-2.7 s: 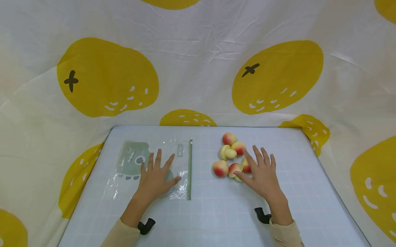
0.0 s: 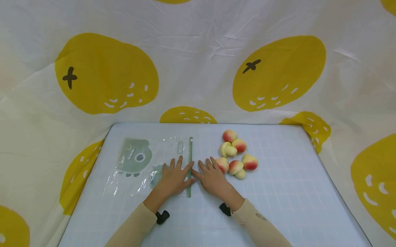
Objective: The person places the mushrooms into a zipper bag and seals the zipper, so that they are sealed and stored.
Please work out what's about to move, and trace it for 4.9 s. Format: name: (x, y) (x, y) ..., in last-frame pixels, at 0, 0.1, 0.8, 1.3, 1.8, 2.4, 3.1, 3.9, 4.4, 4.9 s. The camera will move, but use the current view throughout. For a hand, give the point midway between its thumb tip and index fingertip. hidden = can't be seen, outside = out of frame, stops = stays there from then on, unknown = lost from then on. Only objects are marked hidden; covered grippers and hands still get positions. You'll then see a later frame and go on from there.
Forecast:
left hand: (193, 172) (193, 172) (185, 174) (173, 176) (168, 176) (164, 176) (168, 177) stops
right hand: (195, 176) (195, 176) (194, 175) (194, 176) (193, 176) (193, 177) (192, 177) (204, 171) (216, 167) (230, 164)

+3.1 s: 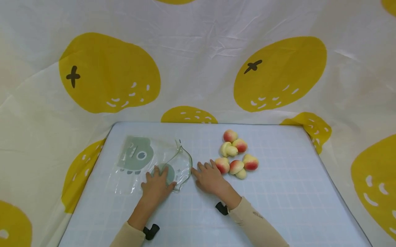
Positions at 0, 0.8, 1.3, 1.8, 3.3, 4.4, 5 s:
right hand: (193, 176) (205, 170) (217, 166) (231, 164) (249, 159) (253, 158) (250, 155)

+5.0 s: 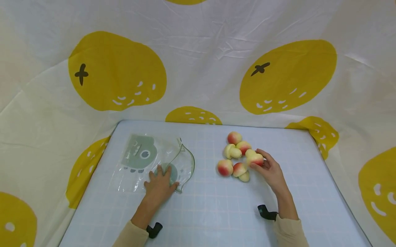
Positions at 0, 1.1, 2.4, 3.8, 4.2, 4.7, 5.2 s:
red-capped yellow toy mushroom: (254, 158) (216, 161) (185, 162) (176, 153) (168, 151) stops
right hand: (255, 158) (216, 162) (181, 162) (181, 161) (176, 164) (180, 163) (191, 164)

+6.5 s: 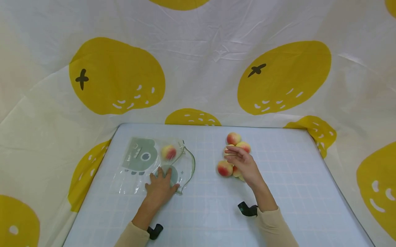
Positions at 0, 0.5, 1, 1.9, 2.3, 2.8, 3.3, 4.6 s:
red-capped yellow toy mushroom: (238, 173) (238, 173) (238, 173) (238, 173) (238, 173) (241, 171) (245, 168) (213, 158)
right hand: (227, 153) (243, 150) (244, 152) (243, 162) (241, 167) (242, 167) (247, 164) (215, 155)

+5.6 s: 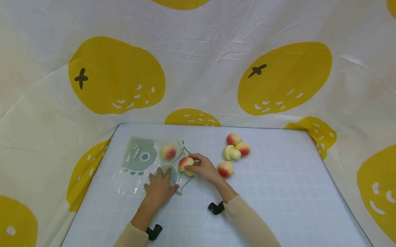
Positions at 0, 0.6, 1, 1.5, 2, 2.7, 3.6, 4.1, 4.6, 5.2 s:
red-capped yellow toy mushroom: (168, 153) (168, 153) (168, 153) (168, 153) (164, 146) (158, 145) stops
red-capped yellow toy mushroom: (187, 166) (184, 162) (185, 162) (185, 161) (174, 156) (166, 157) stops
right hand: (185, 163) (182, 160) (186, 165) (185, 166) (178, 165) (171, 165) (188, 164) (200, 162) (219, 157) (243, 152)

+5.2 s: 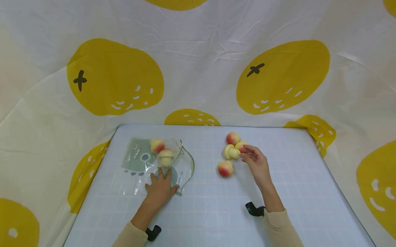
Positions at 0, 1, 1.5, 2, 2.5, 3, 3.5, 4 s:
red-capped yellow toy mushroom: (231, 152) (231, 152) (231, 152) (231, 152) (232, 149) (223, 150) (204, 155) (190, 163)
right hand: (243, 151) (241, 152) (238, 152) (238, 152) (239, 150) (230, 152) (210, 155) (194, 162)

